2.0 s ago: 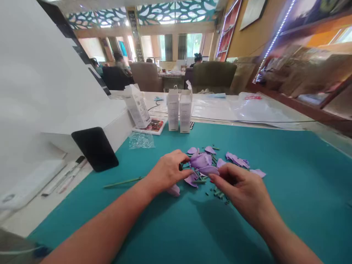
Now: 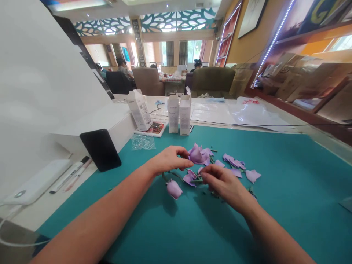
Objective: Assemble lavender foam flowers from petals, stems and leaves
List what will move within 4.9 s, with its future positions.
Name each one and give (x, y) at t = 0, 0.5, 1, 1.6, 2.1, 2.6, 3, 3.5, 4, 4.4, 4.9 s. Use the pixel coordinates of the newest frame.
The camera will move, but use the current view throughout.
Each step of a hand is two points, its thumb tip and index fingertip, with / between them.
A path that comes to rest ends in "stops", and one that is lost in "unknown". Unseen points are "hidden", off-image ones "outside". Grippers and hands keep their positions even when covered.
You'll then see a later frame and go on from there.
lavender flower with stem and bud: (180, 163) (184, 165) (188, 168) (189, 169) (187, 173) (185, 169) stops
lavender petal: (219, 164) (219, 164) (219, 164) hidden hidden (216, 173) (230, 159) (216, 159) (210, 164) stops
left hand: (195, 165)/(191, 162) (202, 165)/(196, 164) (205, 170)/(197, 170) (204, 168)/(195, 170) (199, 175)/(196, 174) (197, 170)/(195, 168) (199, 168)/(193, 170) (202, 167)/(194, 168) (202, 165)/(193, 165) (200, 164)/(197, 165) (200, 165)/(197, 165)
right hand: (200, 174)/(200, 177) (204, 186)/(205, 188) (228, 156)/(224, 157) (215, 172)/(215, 170) (216, 175)/(214, 170) (218, 177)/(214, 173) (226, 159)/(233, 163) (215, 164)/(221, 168) (208, 168)/(216, 173) stops

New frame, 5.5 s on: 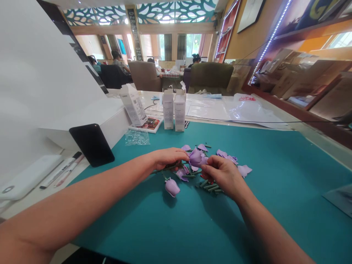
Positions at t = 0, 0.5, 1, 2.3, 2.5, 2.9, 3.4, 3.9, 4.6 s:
lavender flower with stem and bud: (179, 164) (177, 161) (179, 163) (179, 163) (176, 159) (174, 156) (179, 153) (176, 154) (179, 156)
lavender petal: (181, 175) (181, 175) (181, 175) (181, 175) (181, 175) (184, 173) (188, 172) (191, 170) (218, 149)
left hand: (192, 162)/(189, 161) (191, 159)/(187, 159) (195, 160)/(189, 161) (191, 171)/(191, 162) (185, 164)/(186, 157) (184, 160)/(185, 154) (187, 157)/(189, 149) (185, 158)/(186, 149) (187, 160)/(189, 151)
right hand: (200, 166)/(208, 171) (215, 155)/(219, 163) (207, 167)/(205, 154) (205, 160)/(204, 156) (210, 154)/(210, 161) (179, 179)/(178, 179) (180, 176)/(179, 175) (190, 174)/(188, 175) (222, 151)/(222, 153)

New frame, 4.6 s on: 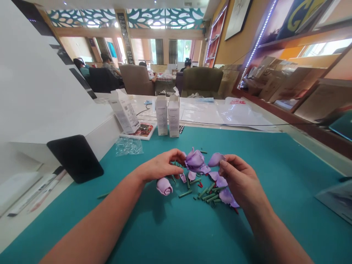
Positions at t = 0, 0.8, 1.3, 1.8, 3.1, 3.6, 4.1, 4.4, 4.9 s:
lavender flower with stem and bud: (176, 168) (177, 169) (173, 170) (172, 168) (173, 169) (173, 169) (173, 167) (170, 161) (183, 167)
lavender petal: (216, 159) (209, 161) (204, 163) (206, 162) (194, 166) (194, 166) (195, 166) hidden hidden
left hand: (185, 172)/(186, 162) (187, 175)/(188, 164) (186, 168)/(183, 165) (183, 166)/(181, 162) (184, 166)/(181, 161) (184, 166)/(181, 161) (184, 165)/(181, 160) (182, 156)/(180, 153) (197, 161)/(196, 159)
right hand: (220, 161)/(220, 162) (210, 164)/(213, 167) (208, 166)/(208, 167) (209, 167)/(211, 168) (198, 175)/(199, 179) (198, 175)/(199, 179) (196, 175)/(197, 178) (201, 169)/(201, 174) (197, 174)/(197, 158)

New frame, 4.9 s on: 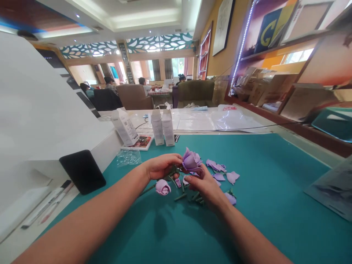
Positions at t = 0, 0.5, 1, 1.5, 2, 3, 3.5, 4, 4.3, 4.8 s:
lavender flower with stem and bud: (174, 171) (176, 174) (174, 175) (167, 173) (169, 175) (166, 176) (167, 175) (168, 174) (169, 175) (173, 176)
lavender petal: hidden hidden hidden hidden hidden (206, 163) (199, 166) (195, 170) stops
left hand: (185, 165)/(185, 163) (186, 168)/(188, 168) (184, 172)/(184, 170) (176, 169)/(173, 170) (178, 172)/(176, 171) (178, 172)/(175, 169) (178, 172)/(175, 168) (178, 170)/(176, 167) (180, 171)/(177, 168) (183, 172)/(181, 168)
right hand: (185, 176)/(188, 163) (190, 177)/(196, 153) (189, 179)/(195, 156) (224, 172)/(218, 171) (207, 178)/(208, 172) (204, 166)/(203, 158) (201, 169)/(200, 169) (198, 172)/(200, 176) (196, 174)/(199, 179) (196, 175)/(197, 179)

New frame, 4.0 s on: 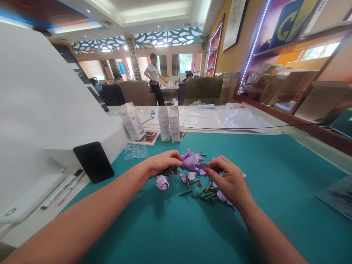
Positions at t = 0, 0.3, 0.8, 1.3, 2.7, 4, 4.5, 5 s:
lavender flower with stem and bud: (174, 168) (175, 169) (179, 170) (178, 171) (179, 171) (174, 125) (180, 145) (186, 140)
left hand: (184, 165)/(182, 161) (186, 166)/(183, 162) (189, 167)/(187, 163) (189, 168)/(187, 163) (191, 168)/(186, 162) (179, 107)/(183, 103) (174, 121)/(177, 121) (180, 114)/(182, 116)
right hand: (204, 167)/(207, 172) (202, 169)/(205, 174) (202, 171)/(204, 174) (201, 170)/(205, 176) (200, 171)/(204, 175) (193, 173)/(188, 165) (180, 188)/(176, 191) (185, 180)/(181, 185)

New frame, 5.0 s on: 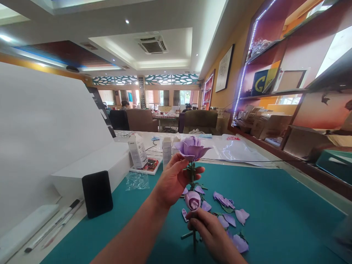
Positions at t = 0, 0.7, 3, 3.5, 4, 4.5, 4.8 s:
lavender flower with stem and bud: (193, 176) (202, 173) (216, 221) (212, 232) (203, 208) (204, 192) (200, 182)
left hand: (190, 158)/(191, 157) (203, 169)/(200, 166) (185, 180)/(195, 176) (194, 183)/(189, 180) (188, 168)/(182, 175) (187, 168)/(186, 172) (178, 150)/(175, 147)
right hand: (191, 218)/(187, 224) (197, 213)/(191, 218) unknown

